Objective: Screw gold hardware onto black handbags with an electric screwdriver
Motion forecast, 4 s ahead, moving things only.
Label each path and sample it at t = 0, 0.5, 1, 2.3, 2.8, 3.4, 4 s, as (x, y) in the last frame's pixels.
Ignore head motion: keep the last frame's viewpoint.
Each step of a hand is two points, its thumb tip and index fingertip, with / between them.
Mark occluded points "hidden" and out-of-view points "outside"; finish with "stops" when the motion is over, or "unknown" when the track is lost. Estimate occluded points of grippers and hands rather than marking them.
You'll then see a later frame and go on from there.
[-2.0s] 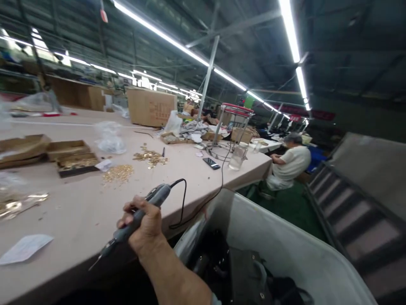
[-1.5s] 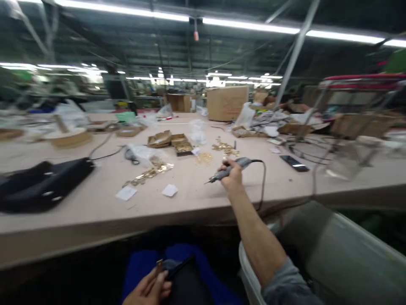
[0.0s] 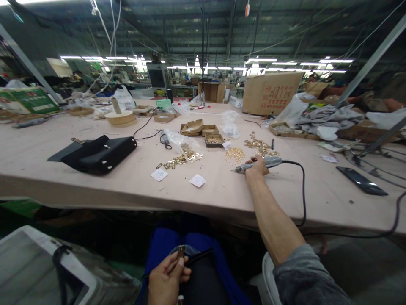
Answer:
grey electric screwdriver: (259, 164) (260, 164) (261, 161) (264, 160) (245, 188) (201, 240) (194, 247)
black handbag: (201, 281) (202, 283) (201, 283) (202, 284) (196, 301) outside outside
right hand: (255, 156)/(259, 160) (257, 155)/(261, 160) (259, 151)/(261, 157) (261, 149)/(262, 156) (249, 173)/(249, 177) (185, 235)/(187, 242) (172, 248)/(176, 254)

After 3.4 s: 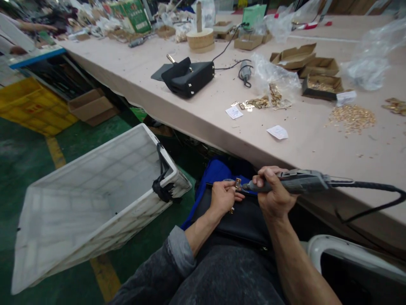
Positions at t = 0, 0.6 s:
grey electric screwdriver: (289, 183) (279, 185)
right hand: (269, 170)/(268, 177) (253, 174)/(253, 181)

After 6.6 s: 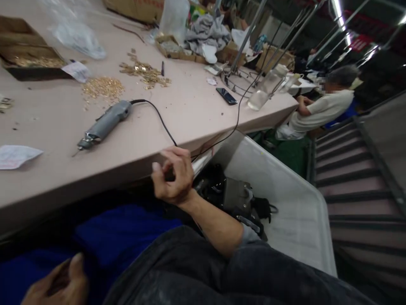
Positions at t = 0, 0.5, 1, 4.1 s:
black handbag: (249, 223) (239, 227) (242, 222) hidden
right hand: (154, 161)/(160, 149) (240, 201)/(245, 203) (243, 209)/(246, 207) unknown

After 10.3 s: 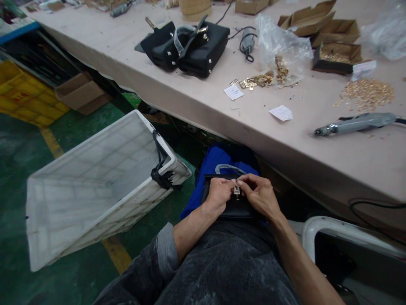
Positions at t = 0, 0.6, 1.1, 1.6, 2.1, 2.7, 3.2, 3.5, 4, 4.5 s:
left hand: (239, 179)/(234, 189) (237, 179)/(233, 183) (236, 178)/(236, 173) (239, 177)/(240, 181) (238, 178)/(240, 183) (241, 178)/(245, 176) (243, 182)/(248, 179) (242, 182)/(247, 176) stops
right hand: (240, 182)/(237, 183) (240, 187)/(231, 185) (243, 176)/(240, 179) (245, 177)/(245, 185) (242, 178)/(242, 184) (243, 173)/(242, 179) (242, 171)/(243, 179) stops

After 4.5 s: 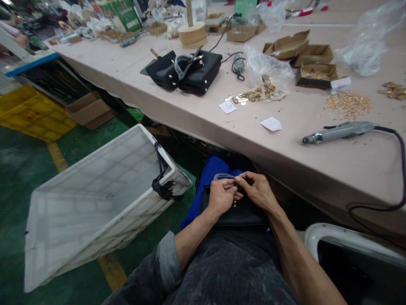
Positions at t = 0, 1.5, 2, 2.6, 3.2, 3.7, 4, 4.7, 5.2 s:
black handbag: (236, 214) (237, 206) (241, 205) (237, 200) (235, 204) (237, 206) (237, 206) (235, 207) (233, 208)
gold clasp frame: hidden hidden hidden (251, 93) (254, 91) (237, 169) (236, 174) (234, 179) (232, 180)
left hand: (239, 187)/(241, 182) (240, 183)/(238, 186) (236, 184)/(235, 187) (236, 182)/(233, 187) (235, 180)/(233, 184) (235, 178)/(235, 178) stops
right hand: (237, 177)/(239, 184) (235, 172)/(238, 186) (285, 108)/(284, 118) (252, 97)/(251, 92) (254, 93)/(254, 93) (243, 169)/(242, 166) (241, 172)/(239, 167) (236, 174)/(233, 173) (234, 174)/(230, 173)

